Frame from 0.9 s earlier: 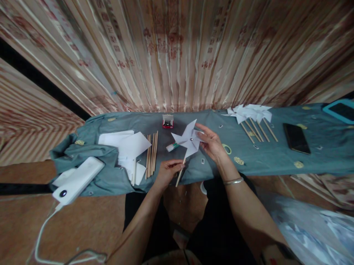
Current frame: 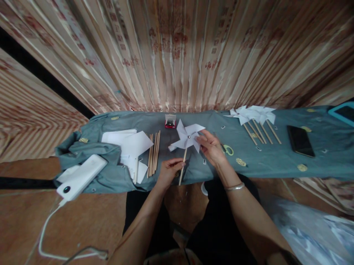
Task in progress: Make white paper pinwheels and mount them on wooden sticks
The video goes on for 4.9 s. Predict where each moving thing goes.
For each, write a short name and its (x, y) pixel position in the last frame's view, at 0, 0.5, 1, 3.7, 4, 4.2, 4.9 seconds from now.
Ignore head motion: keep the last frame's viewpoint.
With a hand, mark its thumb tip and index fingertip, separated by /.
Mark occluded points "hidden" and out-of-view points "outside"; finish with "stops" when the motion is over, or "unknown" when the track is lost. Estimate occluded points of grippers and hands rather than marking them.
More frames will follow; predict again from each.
white paper pinwheel on a wooden stick: (188, 141) (185, 140) (182, 138) (232, 118) stops
left hand: (187, 163)/(185, 160) (186, 162)/(184, 159) (184, 161)/(184, 157) (183, 165)/(185, 163) (174, 180)/(173, 191) (155, 215)/(168, 217) (141, 157)/(143, 151)
right hand: (196, 138)/(197, 131) (193, 143)/(194, 137) (181, 156)/(183, 156) (231, 133)/(233, 132) (192, 163)/(189, 164) (185, 166)/(184, 167) (185, 163)/(184, 165)

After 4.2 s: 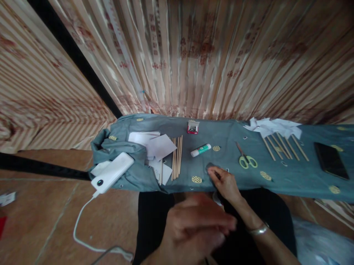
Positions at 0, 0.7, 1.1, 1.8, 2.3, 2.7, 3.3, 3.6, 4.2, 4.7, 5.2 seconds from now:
square sheet of white paper: (161, 146) (161, 146) (161, 145) (160, 145) (160, 145) (161, 143) (211, 173) (211, 172) (206, 168) stops
left hand: (212, 218)/(216, 222) (170, 159)/(172, 153) (166, 156)/(168, 152) (164, 153)/(165, 154) (164, 153)/(166, 154) (160, 149)/(161, 148) (211, 187)/(215, 184) (209, 183)/(213, 180) (207, 194)/(216, 181) (205, 193)/(209, 178) (204, 193)/(208, 177)
right hand: (210, 172)/(207, 173) (210, 170)/(207, 171) (210, 170)/(208, 171) (210, 170)/(208, 171) (210, 170)/(208, 171) (210, 170)/(208, 171) (232, 176)/(227, 166) (226, 181)/(223, 178) (217, 168)/(215, 169) (215, 167)/(214, 168) (214, 167)/(214, 166)

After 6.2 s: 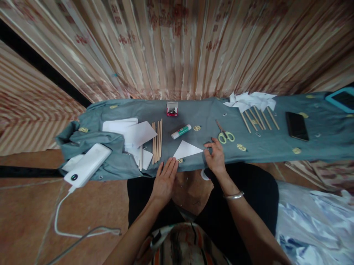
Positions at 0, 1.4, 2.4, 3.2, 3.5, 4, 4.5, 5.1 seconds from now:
square sheet of white paper: (186, 150) (190, 148) (187, 158) (186, 150) stops
left hand: (174, 177)/(178, 162) (194, 162)/(201, 153) (179, 167)/(184, 162) (183, 165)/(189, 155) (184, 167)/(189, 155) (185, 167)/(188, 156) (185, 167)/(188, 156) (172, 171)/(177, 159)
right hand: (207, 150)/(205, 146) (202, 160)/(199, 160) (198, 162)/(194, 161) (192, 150)/(192, 152) (191, 149)/(192, 151) (191, 149)/(193, 151) (189, 154)/(192, 149) (202, 154)/(201, 149)

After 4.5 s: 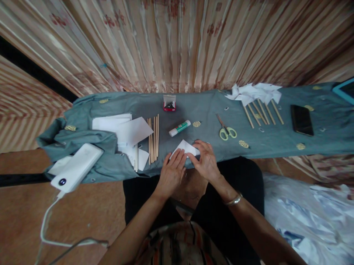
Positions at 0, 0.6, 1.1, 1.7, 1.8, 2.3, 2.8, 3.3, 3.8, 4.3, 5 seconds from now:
square sheet of white paper: (185, 148) (185, 151) (185, 151) (185, 151) (185, 151) (185, 151) (186, 152) (185, 154) (189, 156) (193, 160) (185, 145)
left hand: (184, 167)/(187, 155) (170, 171)/(175, 159) (169, 173)/(173, 160) (168, 174)/(171, 160) (167, 174)/(171, 160) (168, 174)/(172, 160) (170, 174)/(171, 160) (169, 156)/(168, 154) (179, 157)/(174, 152) (191, 164)/(186, 155) (180, 145)/(178, 143)
right hand: (188, 153)/(191, 147) (202, 153)/(201, 147) (207, 150)/(201, 147) (202, 151)/(199, 144) (203, 152)/(199, 145) (196, 153)/(195, 147) (196, 152)/(198, 153) (198, 159)/(200, 157) (201, 157)/(200, 156) (203, 151)/(203, 152) (227, 134)/(226, 130)

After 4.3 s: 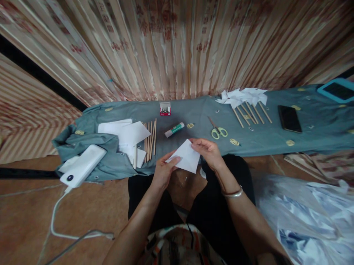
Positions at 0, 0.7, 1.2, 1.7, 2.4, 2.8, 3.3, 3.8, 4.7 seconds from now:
square sheet of white paper: (185, 156) (179, 144) (172, 138) (177, 138) (181, 138) stops
green-handled scissors: (217, 130) (215, 129) (208, 137) (198, 169) (193, 165) stops
left hand: (181, 157)/(179, 152) (173, 142)/(173, 142) (168, 138)/(166, 139) (173, 139)/(170, 139) (176, 139)/(173, 140) stops
right hand: (192, 146)/(193, 147) (217, 133)/(217, 130) (208, 136)/(208, 133) (197, 170)/(189, 165) (192, 169)/(186, 167) stops

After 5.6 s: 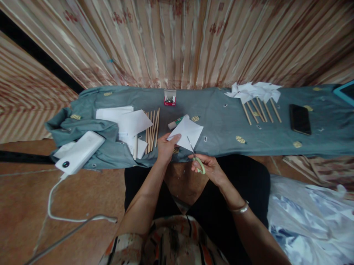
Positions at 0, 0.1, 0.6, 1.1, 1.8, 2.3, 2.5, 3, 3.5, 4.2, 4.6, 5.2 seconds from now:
square sheet of white paper: (186, 132) (186, 133) (186, 133) (186, 133) (189, 140) (202, 143) (201, 138) (190, 131) (183, 127) stops
green-handled scissors: (195, 158) (195, 158) (195, 157) (195, 158) (236, 142) (223, 140) (222, 139) (211, 141) (195, 162) (194, 159) stops
left hand: (182, 134)/(178, 135) (182, 134)/(178, 135) (182, 135)/(178, 135) (183, 135)/(179, 135) (185, 140)/(181, 139) (195, 145)/(192, 136) (205, 152)/(200, 144) (193, 136)/(188, 132) (186, 132)/(182, 131) stops
right hand: (192, 162)/(188, 158) (192, 162)/(188, 158) (192, 162)/(188, 158) (191, 162)/(188, 159) (224, 151)/(223, 141) (209, 146)/(214, 139) (208, 143)/(214, 137) (203, 143)/(202, 142) (190, 166)/(189, 167) (189, 162)/(188, 163) stops

